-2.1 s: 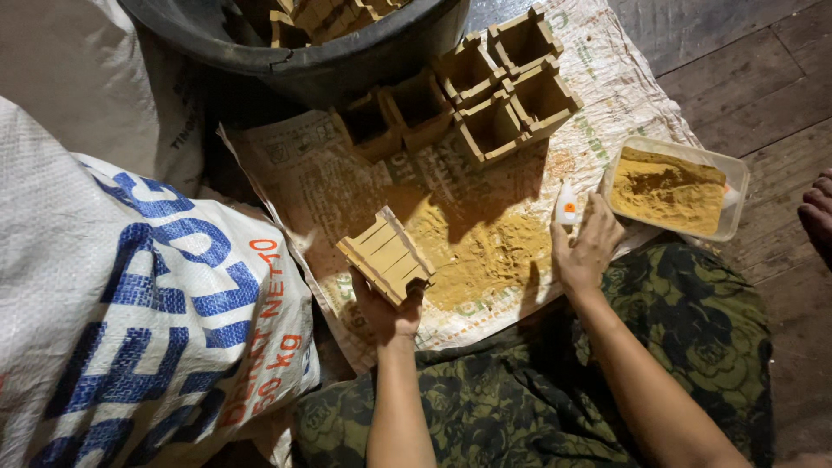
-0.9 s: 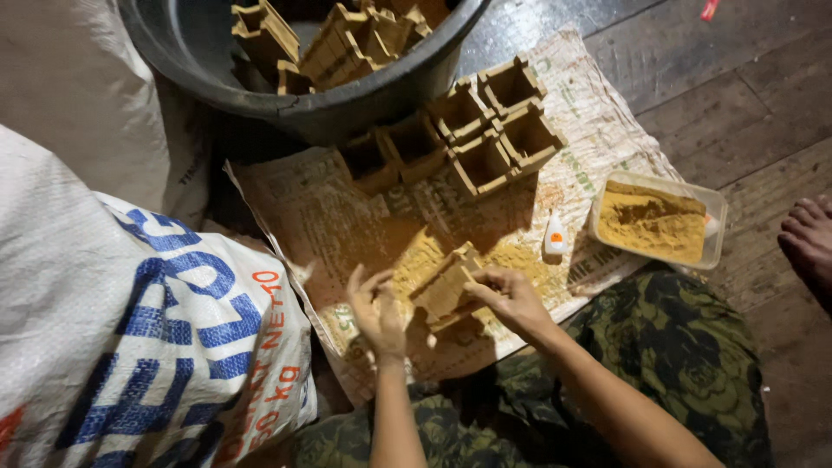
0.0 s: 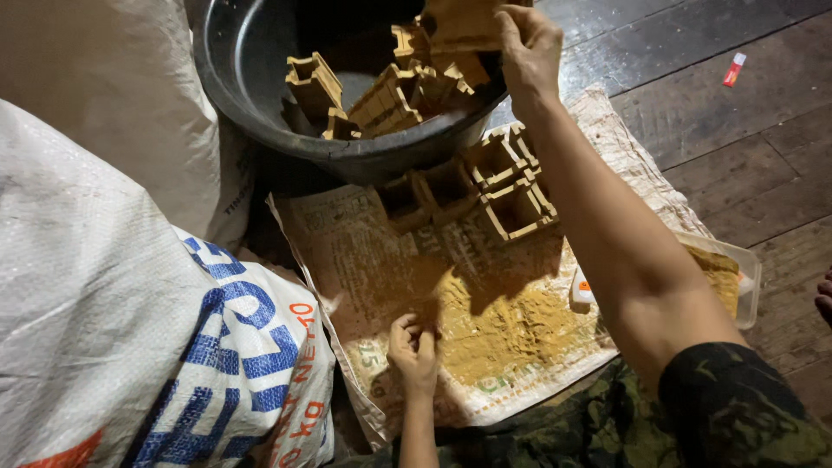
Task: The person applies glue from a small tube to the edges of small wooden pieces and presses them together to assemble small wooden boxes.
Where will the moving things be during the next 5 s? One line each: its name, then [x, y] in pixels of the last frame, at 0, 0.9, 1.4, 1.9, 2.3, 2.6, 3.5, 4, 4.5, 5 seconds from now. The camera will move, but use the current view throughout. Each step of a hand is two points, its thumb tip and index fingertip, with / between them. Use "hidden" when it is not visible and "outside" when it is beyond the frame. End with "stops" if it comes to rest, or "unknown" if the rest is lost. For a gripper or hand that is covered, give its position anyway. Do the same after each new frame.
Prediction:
small slatted wooden box: [464, 23] [468, 56] hidden hidden hidden hidden hidden hidden hidden hidden
small slatted wooden box: [403, 203] [393, 215] [438, 302] [433, 313] [429, 320] [446, 317] [456, 321] stops
left hand: [425, 329]/[419, 317] [404, 329]/[394, 316] [430, 326]/[429, 319] [436, 325]/[418, 324] [422, 338]/[395, 324] [440, 341]/[413, 325] [440, 330]/[425, 312] [433, 337]/[424, 323] [468, 362]/[425, 323] [471, 350]/[413, 321]
right hand: [498, 18]/[493, 16] [411, 254]/[397, 245] [445, 327]/[440, 319] [483, 384]/[470, 332] [503, 326]/[505, 301] [510, 316]/[515, 314] [491, 334]/[493, 320] [506, 328]/[507, 310] [520, 326]/[522, 317] [491, 323]/[492, 319]

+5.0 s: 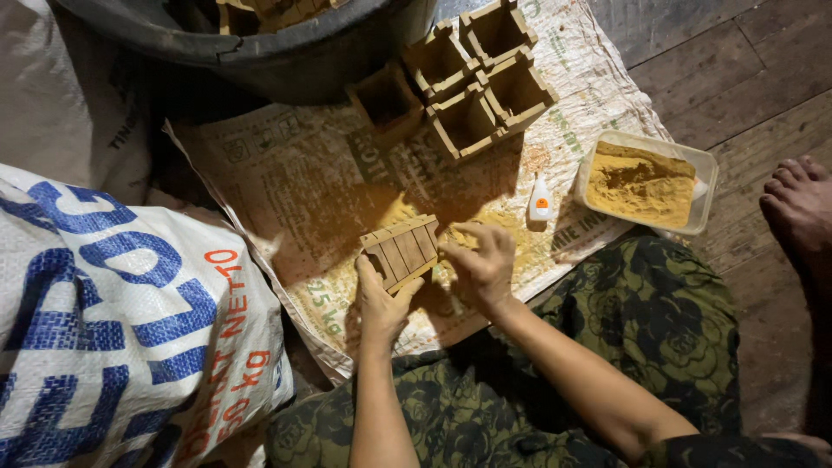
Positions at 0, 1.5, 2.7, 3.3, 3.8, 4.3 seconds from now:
right hand: [444, 250]/[444, 246] [453, 255]/[445, 247] [464, 245]/[475, 245] [458, 247]/[444, 245] [484, 238]/[477, 242] [464, 245]/[470, 239]

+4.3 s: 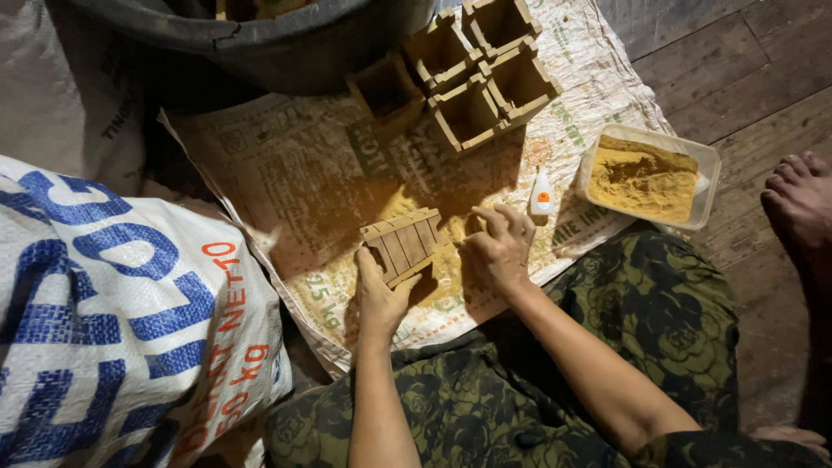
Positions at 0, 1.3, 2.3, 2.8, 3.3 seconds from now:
right hand: [464, 240]/[469, 233] [437, 266]/[440, 262] [453, 245]/[459, 241] [428, 251]/[428, 244] [425, 275]/[425, 255]

